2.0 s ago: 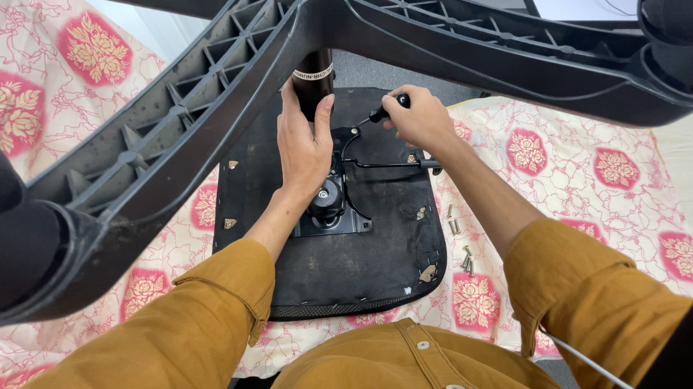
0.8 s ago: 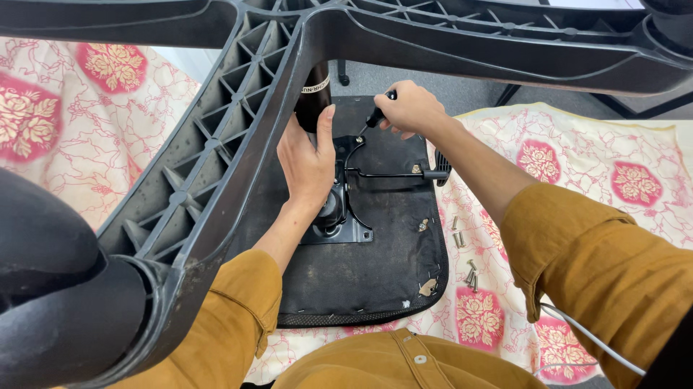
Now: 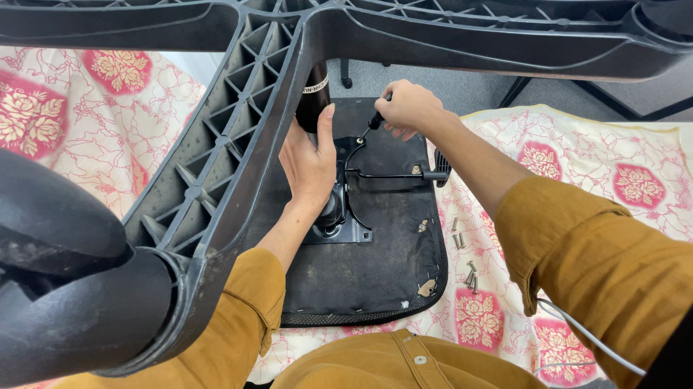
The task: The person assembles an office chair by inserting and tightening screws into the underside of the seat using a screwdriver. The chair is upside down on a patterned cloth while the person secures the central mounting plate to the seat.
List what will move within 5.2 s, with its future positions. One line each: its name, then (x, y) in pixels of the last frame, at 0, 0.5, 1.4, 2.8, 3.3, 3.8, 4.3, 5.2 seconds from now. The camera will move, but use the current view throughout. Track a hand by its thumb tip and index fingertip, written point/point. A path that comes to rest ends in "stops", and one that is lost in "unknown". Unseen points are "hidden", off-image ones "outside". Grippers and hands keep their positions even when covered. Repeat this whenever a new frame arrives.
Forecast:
black-handled screwdriver: (378, 118) (378, 116) (373, 110) (382, 106) (377, 111) (374, 117) (364, 111) (371, 106)
black star-shaped wheeled chair base: (279, 15) (274, 13) (282, 7) (267, 21) stops
left hand: (330, 111)/(313, 110) (330, 107)/(308, 111) (333, 107)/(311, 122) (373, 151)/(302, 135) (396, 148)/(368, 141) (385, 119)/(380, 111) (376, 113)/(365, 110) (388, 161)/(360, 148)
right hand: (385, 106)/(385, 107) (383, 97)/(394, 108) (361, 87)/(374, 80) (380, 71)/(386, 86) (372, 80)/(392, 91) (380, 109)/(382, 104) (358, 80)/(380, 92) (364, 90)/(372, 88)

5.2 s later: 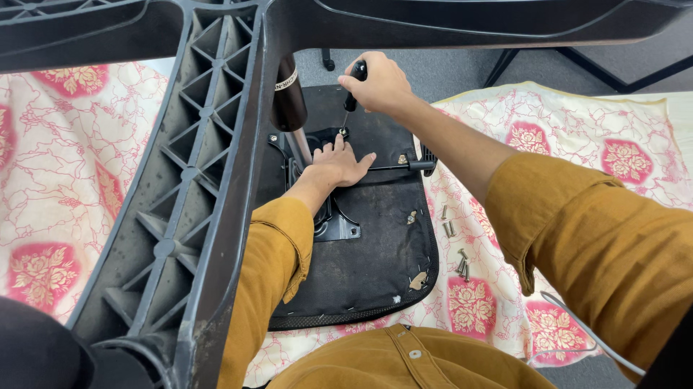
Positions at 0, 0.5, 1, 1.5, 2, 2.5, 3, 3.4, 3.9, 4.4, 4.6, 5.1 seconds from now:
left hand: (373, 156)/(344, 142) (376, 159)/(345, 153) (394, 180)/(347, 155) (388, 182)/(345, 147) (387, 173)/(346, 149) stops
right hand: (343, 82)/(352, 80) (348, 72)/(361, 80) (358, 98)/(351, 105) (329, 72)/(346, 72) (336, 69)/(355, 91) (366, 83)/(359, 85) (359, 83)/(347, 73) (348, 61)/(353, 55) (357, 69)/(362, 76) (358, 85)/(352, 75) (333, 58)/(342, 58) (331, 71)/(327, 66)

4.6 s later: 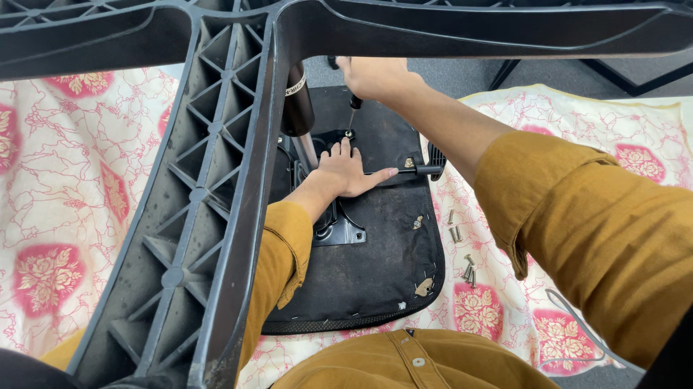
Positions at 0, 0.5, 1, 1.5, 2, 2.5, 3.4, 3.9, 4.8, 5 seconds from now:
black-handled screwdriver: (355, 102) (351, 101) (352, 106) (352, 107) (351, 103) (350, 101) (354, 96) (367, 92) (368, 98) (371, 98)
right hand: (340, 59)/(349, 59) (338, 71)/(335, 67) (335, 64)/(353, 80) (360, 84)/(357, 76) (337, 62)/(350, 80) (350, 79)/(349, 77) (348, 55)/(351, 61) (377, 44)/(371, 64) (377, 67)/(384, 84) (377, 71)/(394, 82)

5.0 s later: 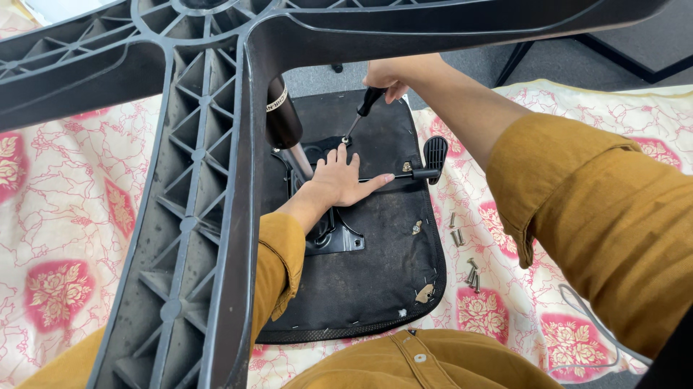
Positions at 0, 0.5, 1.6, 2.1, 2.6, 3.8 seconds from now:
black-handled screwdriver: (367, 104) (356, 103) (355, 111) stops
left hand: (389, 180)/(353, 154) (390, 178)/(354, 154) (394, 179)/(356, 154) (393, 178)/(355, 154) (392, 177)/(355, 154) (394, 177)/(361, 115)
right hand: (371, 77)/(388, 85) (346, 76)/(338, 68) (329, 71)/(348, 102) (350, 79)/(361, 112) (355, 86)/(362, 100) (354, 92)/(352, 89)

